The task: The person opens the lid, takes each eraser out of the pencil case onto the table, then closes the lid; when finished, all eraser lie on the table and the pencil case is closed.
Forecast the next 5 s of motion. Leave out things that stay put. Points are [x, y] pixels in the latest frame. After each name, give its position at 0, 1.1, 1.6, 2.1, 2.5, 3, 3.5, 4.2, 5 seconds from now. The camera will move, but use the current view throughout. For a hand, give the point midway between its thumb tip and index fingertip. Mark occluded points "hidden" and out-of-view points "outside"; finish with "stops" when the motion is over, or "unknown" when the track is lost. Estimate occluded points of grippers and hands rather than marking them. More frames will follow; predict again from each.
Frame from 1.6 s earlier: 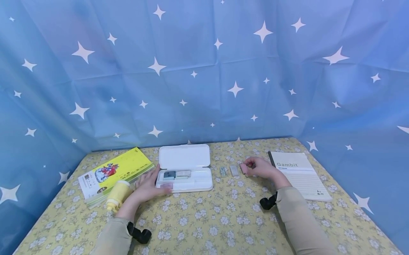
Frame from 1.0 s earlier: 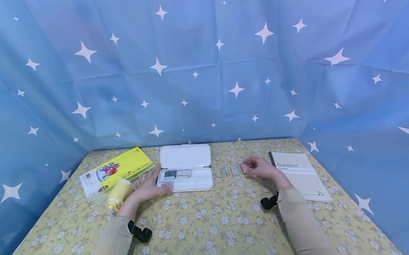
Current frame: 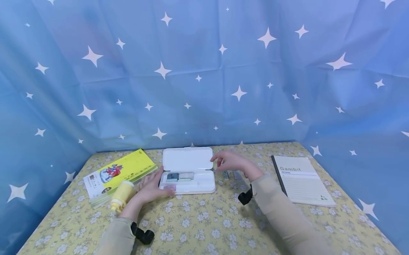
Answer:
pale green eraser: [185, 180] [185, 180] [185, 179] [185, 179] [185, 179] [185, 178] [189, 170] [194, 174] [212, 169]
right hand: [218, 166] [191, 177] [190, 179] [190, 179] [190, 179] [191, 177] [193, 171] [198, 175] [216, 170]

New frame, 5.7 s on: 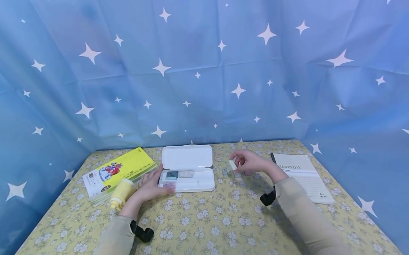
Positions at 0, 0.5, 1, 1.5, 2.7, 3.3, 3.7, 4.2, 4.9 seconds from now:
pale green eraser: [233, 165] [246, 167] [255, 167] [256, 168] hidden hidden hidden [257, 169] [257, 169]
right hand: [237, 166] [252, 167] [260, 168] [261, 169] [254, 164] [220, 166] [203, 168] [192, 171] [190, 175]

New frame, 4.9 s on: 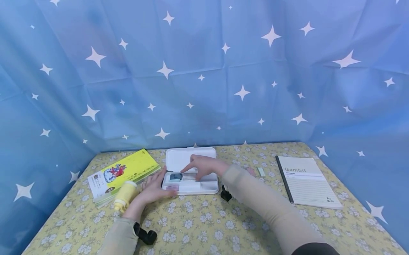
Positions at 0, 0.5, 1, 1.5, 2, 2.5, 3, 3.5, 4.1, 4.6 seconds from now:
white eraser: [189, 176] [189, 176] [190, 176] [190, 176] [192, 175] [191, 170] [195, 171] [197, 170] [201, 173] [212, 177]
right hand: [194, 177] [194, 177] [194, 177] [195, 178] [197, 177] [196, 171] [199, 172] [201, 172] [205, 174] [215, 179]

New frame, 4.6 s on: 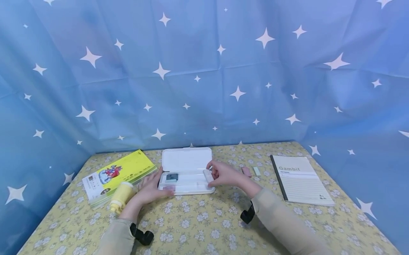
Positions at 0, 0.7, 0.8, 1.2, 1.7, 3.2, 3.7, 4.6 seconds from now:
white eraser: [208, 176] [221, 182] [222, 182] [226, 185] [228, 187] [228, 189] [228, 192] hidden
right hand: [211, 178] [224, 184] [226, 184] [230, 187] [231, 190] [231, 190] [217, 182] [180, 183]

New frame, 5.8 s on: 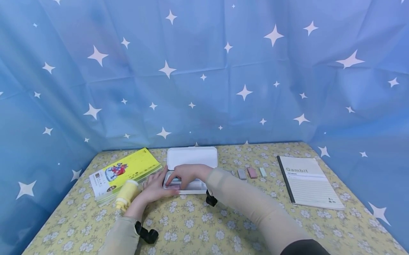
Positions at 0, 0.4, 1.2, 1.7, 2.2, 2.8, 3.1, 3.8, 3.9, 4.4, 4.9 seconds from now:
light purple-pink eraser: [174, 187] [174, 186] [177, 184] [186, 177] [192, 177] [204, 177] [214, 179] [238, 186] [240, 186] [245, 187] [246, 189]
right hand: [177, 188] [177, 188] [181, 185] [189, 179] [195, 179] [208, 179] [218, 180] [243, 188] [245, 188] [251, 189] [251, 190]

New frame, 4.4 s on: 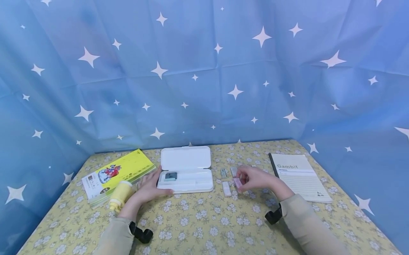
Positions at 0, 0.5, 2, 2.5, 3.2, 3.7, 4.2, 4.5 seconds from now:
right hand: [243, 186] [243, 187] [236, 175] [207, 168] [178, 172] [175, 177] stops

